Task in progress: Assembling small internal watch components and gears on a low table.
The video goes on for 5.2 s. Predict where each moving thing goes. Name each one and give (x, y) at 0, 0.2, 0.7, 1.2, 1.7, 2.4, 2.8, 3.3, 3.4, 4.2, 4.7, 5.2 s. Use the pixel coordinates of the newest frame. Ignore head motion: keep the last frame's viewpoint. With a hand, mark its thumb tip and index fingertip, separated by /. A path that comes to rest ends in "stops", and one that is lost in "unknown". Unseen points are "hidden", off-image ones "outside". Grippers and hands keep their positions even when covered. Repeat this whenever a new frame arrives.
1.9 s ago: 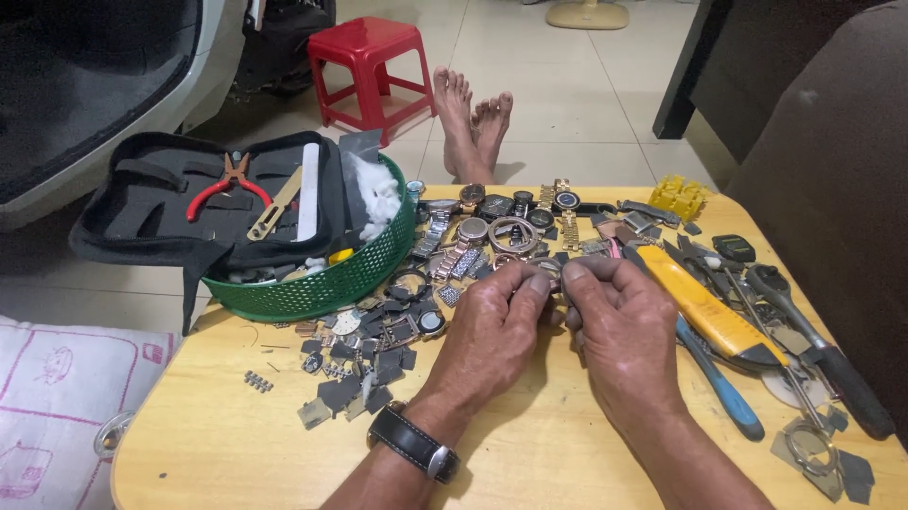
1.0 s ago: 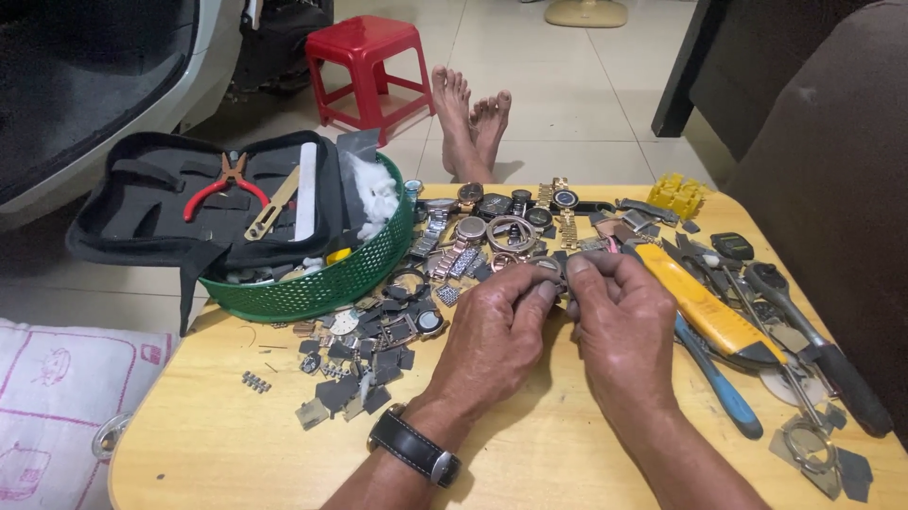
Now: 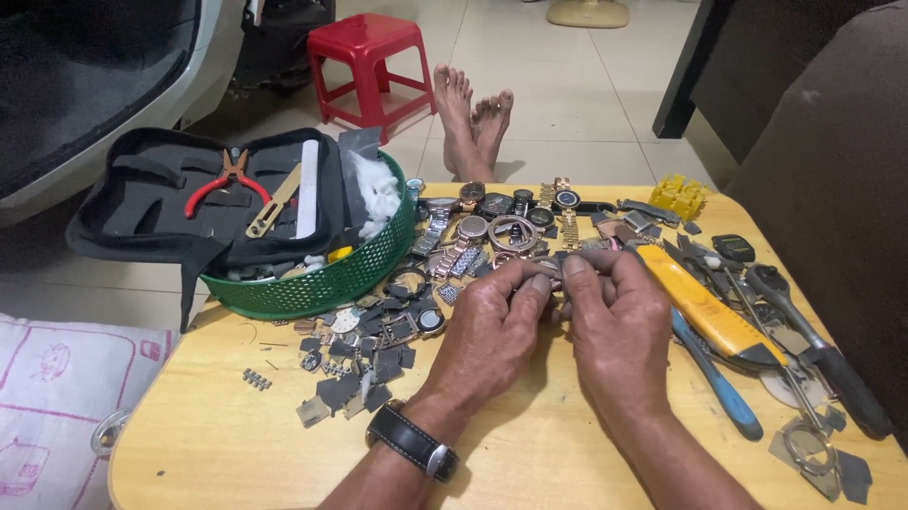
left hand: (538, 285)/(563, 284) (543, 282)/(564, 292) (535, 288)/(562, 300) (533, 289)/(565, 297) (534, 288)/(563, 298) (532, 289)/(559, 300) (538, 288)/(557, 295) (537, 294)/(561, 279) (536, 296)/(560, 278) (544, 304)/(559, 288) (550, 309)/(559, 290) (561, 307)/(561, 297)
right hand: (576, 262)/(574, 256) (590, 263)/(586, 258) (579, 268)/(579, 263) (589, 263)/(588, 260) (580, 263)/(578, 260) (569, 260)/(567, 264) (567, 273)/(577, 271) (575, 266)/(588, 256) (575, 266)/(587, 262) (565, 275)/(580, 257) (577, 270)/(602, 248) (580, 257)/(579, 260)

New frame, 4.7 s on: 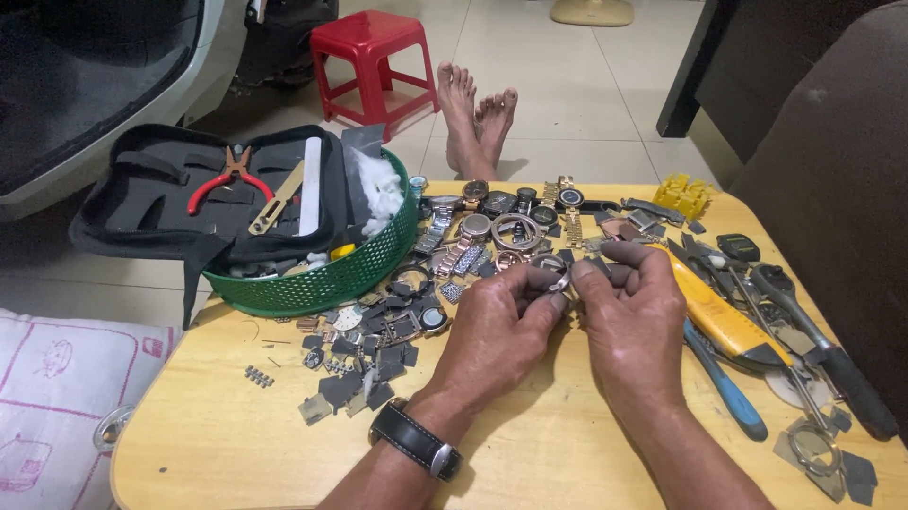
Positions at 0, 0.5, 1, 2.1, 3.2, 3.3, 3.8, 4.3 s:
small metal watch case: (559, 283) (565, 286) (568, 286) (561, 295) (562, 293) (558, 293) (576, 286) (577, 286)
left hand: (555, 307)/(564, 288) (566, 305)/(566, 295) (561, 296)/(574, 305) (557, 315)/(566, 300) (561, 310)/(568, 301) (557, 311)/(563, 299) (579, 309)/(574, 303) (574, 306)/(570, 300)
right hand: (583, 268)/(608, 246) (586, 255)/(584, 258) (580, 262)/(579, 264) (571, 274)/(574, 259) (571, 269)/(576, 257) (565, 278)/(571, 258) (593, 250)/(589, 264) (587, 260)/(593, 264)

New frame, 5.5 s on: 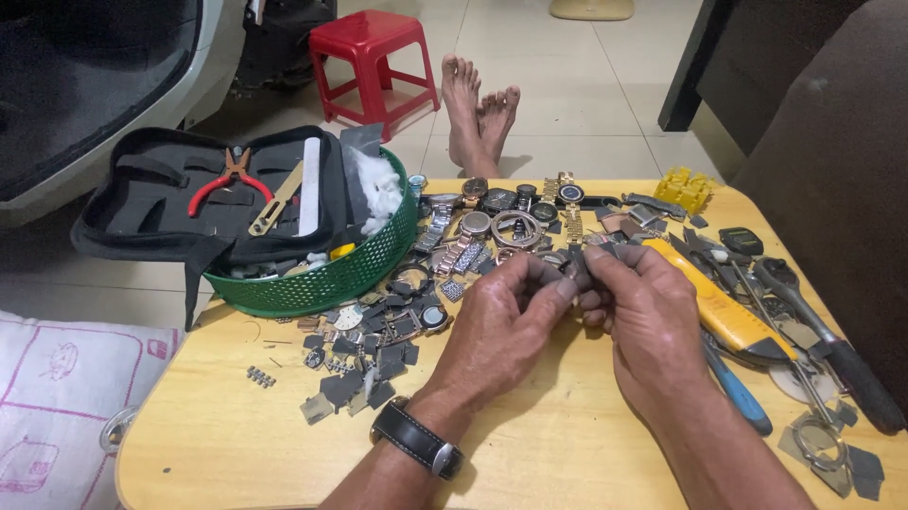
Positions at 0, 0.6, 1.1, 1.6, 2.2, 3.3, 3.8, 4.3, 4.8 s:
small piece of dark grey sandpaper: (579, 264) (591, 250) (582, 251) (592, 260) (600, 251) (573, 260) (576, 258) stops
left hand: (563, 288)/(565, 288) (558, 299)/(571, 285) (557, 301)/(570, 293) (556, 289)/(566, 287) (559, 282)/(571, 282) (549, 275)/(559, 283) (557, 284)/(568, 289) (565, 294)/(573, 296) (568, 294)/(571, 290)
right hand: (588, 251)/(596, 259) (579, 255)/(592, 252) (570, 259)/(573, 260) (572, 264)/(582, 260) (577, 253)/(577, 252) (574, 262)/(588, 256) (582, 262)/(596, 254) stops

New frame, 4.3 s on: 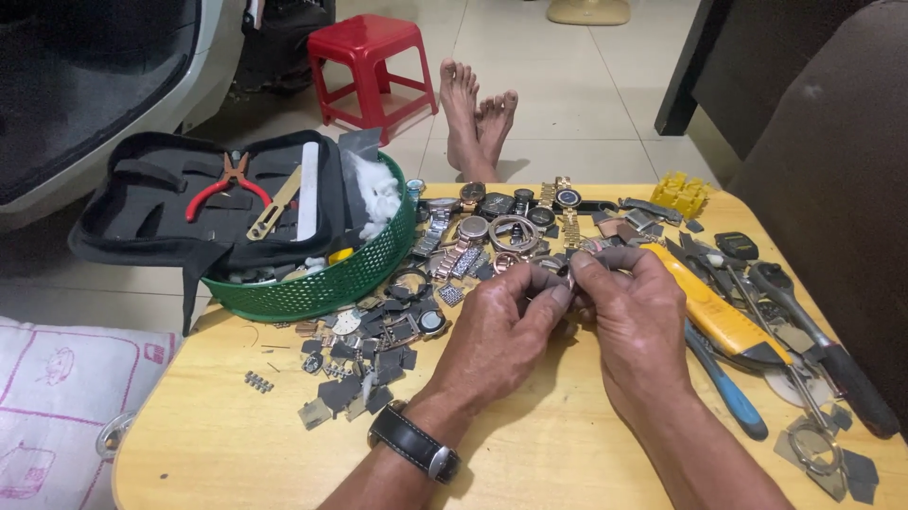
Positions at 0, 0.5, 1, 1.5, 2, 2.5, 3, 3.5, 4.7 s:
left hand: (563, 299)/(571, 301) (566, 298)/(568, 295) (561, 299)/(564, 294) (562, 285)/(558, 300) (549, 288)/(554, 298) (548, 295)/(568, 292) (544, 295)/(570, 292) stops
right hand: (582, 260)/(599, 254) (580, 265)/(596, 253) (570, 266)/(592, 247) (578, 269)/(594, 245) (584, 257)/(596, 250) (574, 256)/(583, 254) (576, 251)/(584, 256) (579, 246)/(583, 253) (572, 265)/(573, 256)

